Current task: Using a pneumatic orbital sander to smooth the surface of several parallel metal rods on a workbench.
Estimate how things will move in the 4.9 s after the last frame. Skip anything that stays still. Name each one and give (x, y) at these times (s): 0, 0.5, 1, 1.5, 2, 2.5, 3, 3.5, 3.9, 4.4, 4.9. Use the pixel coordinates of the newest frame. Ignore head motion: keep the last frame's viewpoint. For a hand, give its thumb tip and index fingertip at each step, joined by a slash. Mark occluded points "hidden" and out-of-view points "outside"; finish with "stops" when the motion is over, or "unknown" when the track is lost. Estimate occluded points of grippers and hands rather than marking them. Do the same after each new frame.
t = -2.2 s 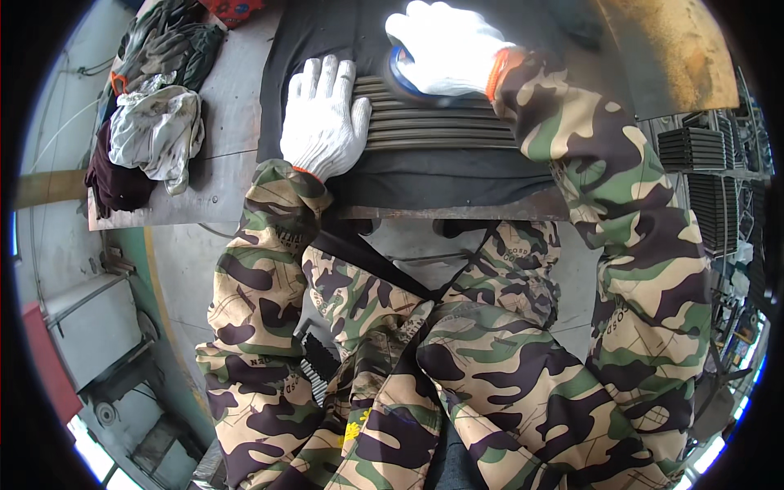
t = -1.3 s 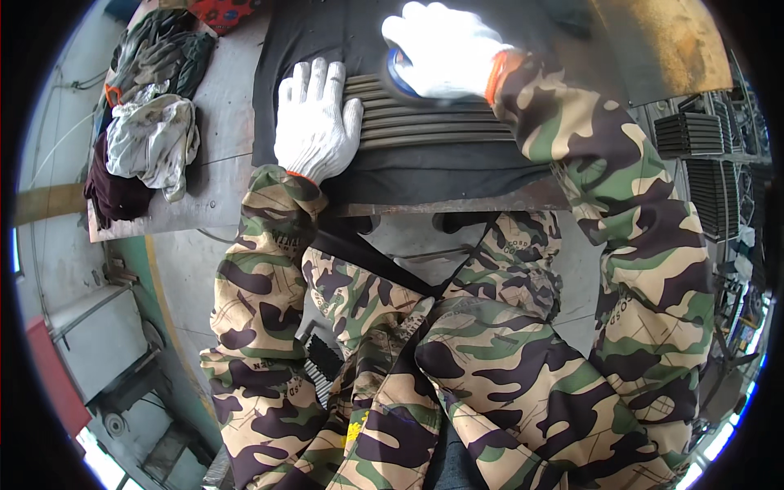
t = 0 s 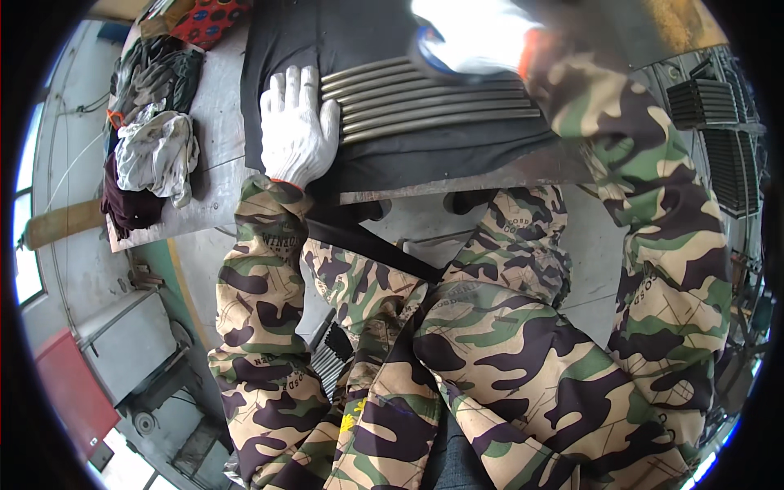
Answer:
blue pneumatic orbital sander: (441, 51) (421, 79) (397, 67) (386, 60) (392, 58) (404, 64) (438, 72) (429, 58) (414, 54) (401, 54) (409, 57)
bunch of metal rods: (410, 99) (398, 107) (395, 103) (394, 105) (390, 99) (386, 98) (395, 89) stops
left hand: (328, 101)/(307, 69) (336, 103)/(311, 70) (343, 86)/(322, 53) (344, 94)/(323, 60) (343, 82)/(325, 50) (340, 75)/(320, 47) (336, 65)/(318, 40) (348, 78)/(327, 47) (354, 73)/(328, 43) (356, 76)/(335, 46) (394, 122)/(341, 45)
right hand: (436, 32)/(436, 17) (412, 59)/(409, 42) (385, 49)/(383, 31) (369, 42)/(370, 25) (380, 41)/(383, 23) (391, 47)/(395, 28) (429, 55)/(423, 36) (418, 43)/(417, 27) (402, 38)/(404, 23) (388, 34)/(391, 18) (394, 36)/(399, 20)

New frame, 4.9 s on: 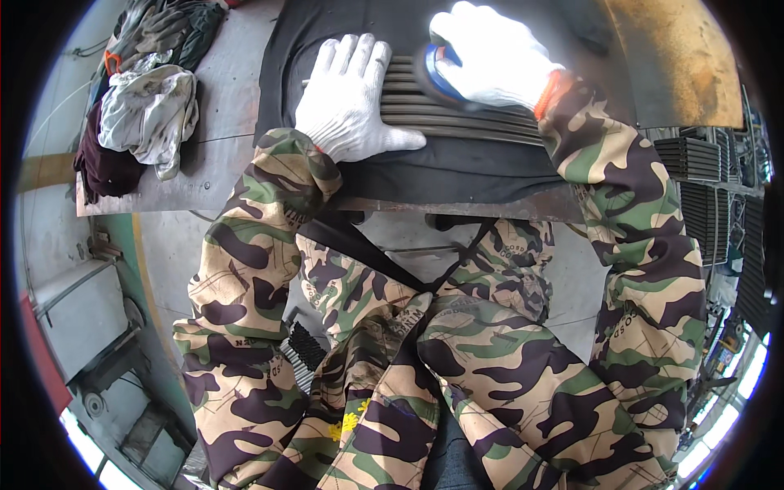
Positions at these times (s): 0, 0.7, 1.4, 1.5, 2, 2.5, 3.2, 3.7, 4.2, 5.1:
blue pneumatic orbital sander: (451, 72) (451, 74) (441, 57) (440, 61) (502, 71) (518, 96) (518, 93) (516, 99) (509, 91) (442, 91)
bunch of metal rods: (423, 100) (420, 95) (418, 92) (420, 96) (432, 85) (435, 88) (428, 99) (433, 100) (423, 89) (408, 95)
left hand: (414, 131)/(381, 41) (422, 122)/(373, 32) (414, 83)/(374, 26) (413, 87)/(376, 31) (407, 63)/(378, 22) (384, 67)/(359, 25) (363, 89)/(344, 43) (368, 89)/(350, 44) (369, 67)/(346, 30) (369, 74)/(354, 35)
right hand: (444, 48)/(450, 34) (440, 52)/(440, 33) (430, 35)/(438, 18) (431, 35)/(440, 20) (497, 52)/(504, 35) (518, 82)/(515, 63) (519, 81)/(517, 64) (514, 85)/(512, 64) (510, 82)/(505, 59) (436, 76)/(433, 56)

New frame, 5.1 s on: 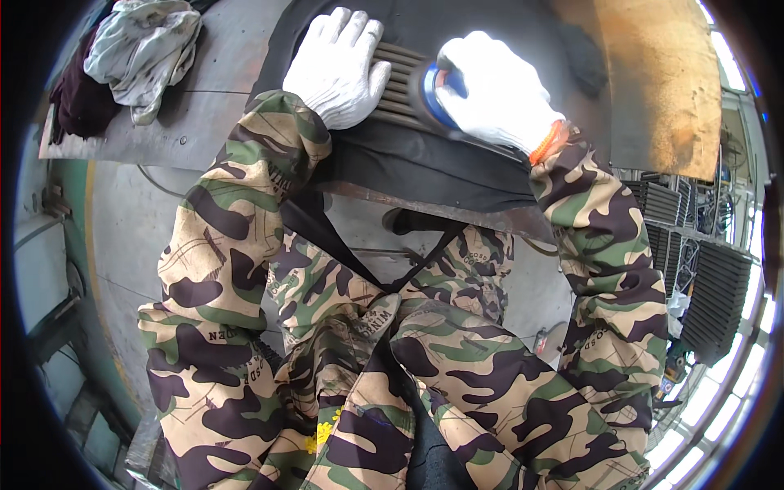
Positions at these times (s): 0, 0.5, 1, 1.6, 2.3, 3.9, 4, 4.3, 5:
blue pneumatic orbital sander: (447, 94) (452, 83) (446, 76) (440, 83) (462, 80) (517, 115) (510, 109) (481, 83) (555, 62)
bunch of metal rods: (409, 91) (408, 93) (408, 90) (407, 82) (414, 87) (419, 107) (412, 105) (401, 90) (430, 122)
left hand: (377, 61)/(374, 20) (375, 60)/(371, 22) (376, 50)/(377, 15) (380, 41)/(382, 9) (379, 46)/(374, 15) (347, 69)/(340, 29) (344, 71)/(337, 30) (365, 56)/(354, 18) (359, 148)/(343, 55)
right hand: (446, 79)/(447, 59) (446, 67)/(448, 47) (439, 57)/(441, 37) (441, 67)/(441, 46) (454, 55)/(459, 40) (492, 97)/(492, 77) (485, 92)/(486, 72) (459, 69)/(460, 52) (541, 38)/(546, 28)

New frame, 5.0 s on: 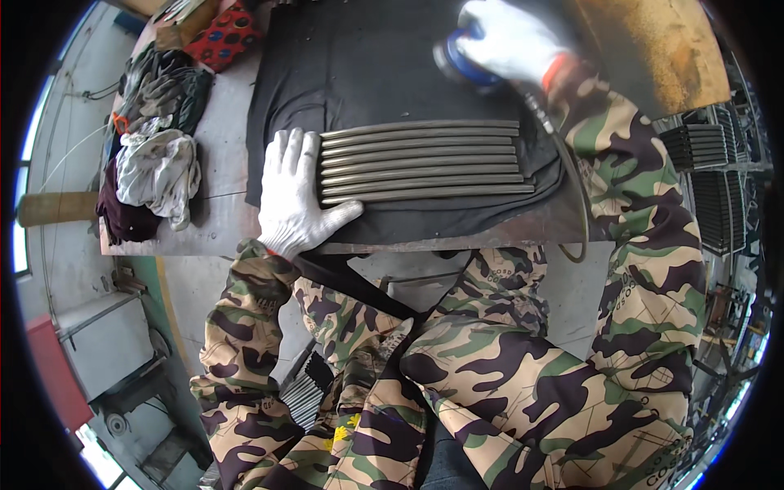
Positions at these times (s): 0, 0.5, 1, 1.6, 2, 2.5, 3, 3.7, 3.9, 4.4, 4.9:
blue pneumatic orbital sander: (472, 59) (507, 33) (482, 22) stops
bunch of metal rods: (402, 162) (407, 176) (403, 167) (373, 142) (383, 165) (386, 164) (364, 177) (355, 5) outside (526, 30) (384, 141)
left hand: (351, 204)/(307, 136) (354, 218)/(307, 145) (351, 208)/(312, 134) (345, 181)/(321, 113) (347, 205)/(316, 158) (353, 194)/(324, 162) (341, 196)/(332, 173) (252, 99)/(240, 39) (320, 164)/(296, 109) (387, 185)/(348, 111) (274, 190)/(272, 170)
right hand: (463, 37)/(468, 24) (493, 3)/outside (443, 160)/(435, 101) (436, 169)/(425, 109) (424, 188)/(417, 139) (427, 180)/(421, 149) (419, 182)/(410, 159) (382, 118)/(381, 76) (403, 83)/(411, 56) (417, 109)/(425, 69) (325, 144)/(318, 144)

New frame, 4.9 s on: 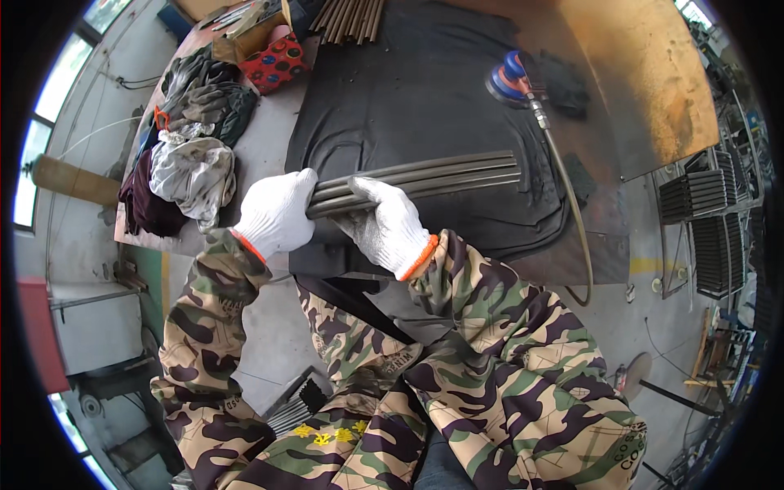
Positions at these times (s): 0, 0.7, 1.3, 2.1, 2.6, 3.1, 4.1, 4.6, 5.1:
blue pneumatic orbital sander: (511, 78) (511, 78) (511, 78) (511, 78) (509, 81) (495, 131) (473, 169) (456, 174) (459, 166)
bunch of metal rods: (410, 181) (396, 180) (398, 165) (405, 166) (416, 172) (413, 168) (412, 163) (406, 166) (404, 168)
left hand: (305, 211)/(306, 193) (333, 206)/(333, 152) (363, 191)/(327, 130) (352, 200)/(326, 139) (380, 191)/(348, 136) (382, 181)/(353, 130) (379, 164)/(351, 126) (375, 163)/(355, 126) (384, 158)/(361, 128)
right hand: (358, 177)/(351, 176) (447, 184)/(462, 140) (451, 172)/(463, 120) (478, 121)/(476, 105) (500, 64)/(519, 52) (501, 116)/(509, 98) (471, 147)/(474, 127) (453, 150)/(453, 131) (462, 150)/(465, 130)

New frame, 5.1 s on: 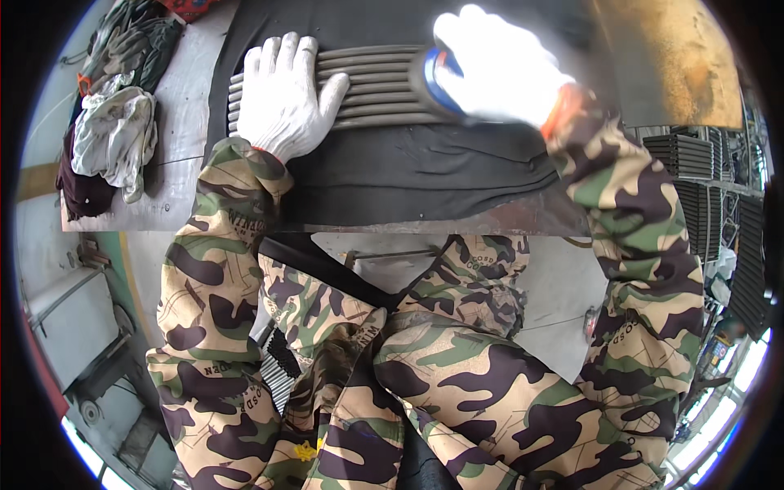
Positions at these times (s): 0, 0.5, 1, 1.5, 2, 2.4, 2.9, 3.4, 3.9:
blue pneumatic orbital sander: (447, 81) (461, 67) (445, 75) (426, 81) (433, 92) (471, 86) (470, 88) (463, 74) (474, 71)
left hand: (339, 75)/(310, 40) (340, 86)/(308, 44) (338, 86)/(308, 44) (344, 89)/(312, 47) (344, 91)/(313, 48) (340, 92)/(313, 49) (332, 87)/(307, 45) (335, 73)/(309, 33) (336, 68)/(310, 27)
right hand: (446, 63)/(450, 40) (455, 57)/(455, 32) (439, 59)/(437, 35) (420, 56)/(431, 35) (430, 61)/(442, 38) (469, 74)/(481, 51) (466, 66)/(479, 45) (461, 64)/(471, 42) (471, 56)/(482, 35)

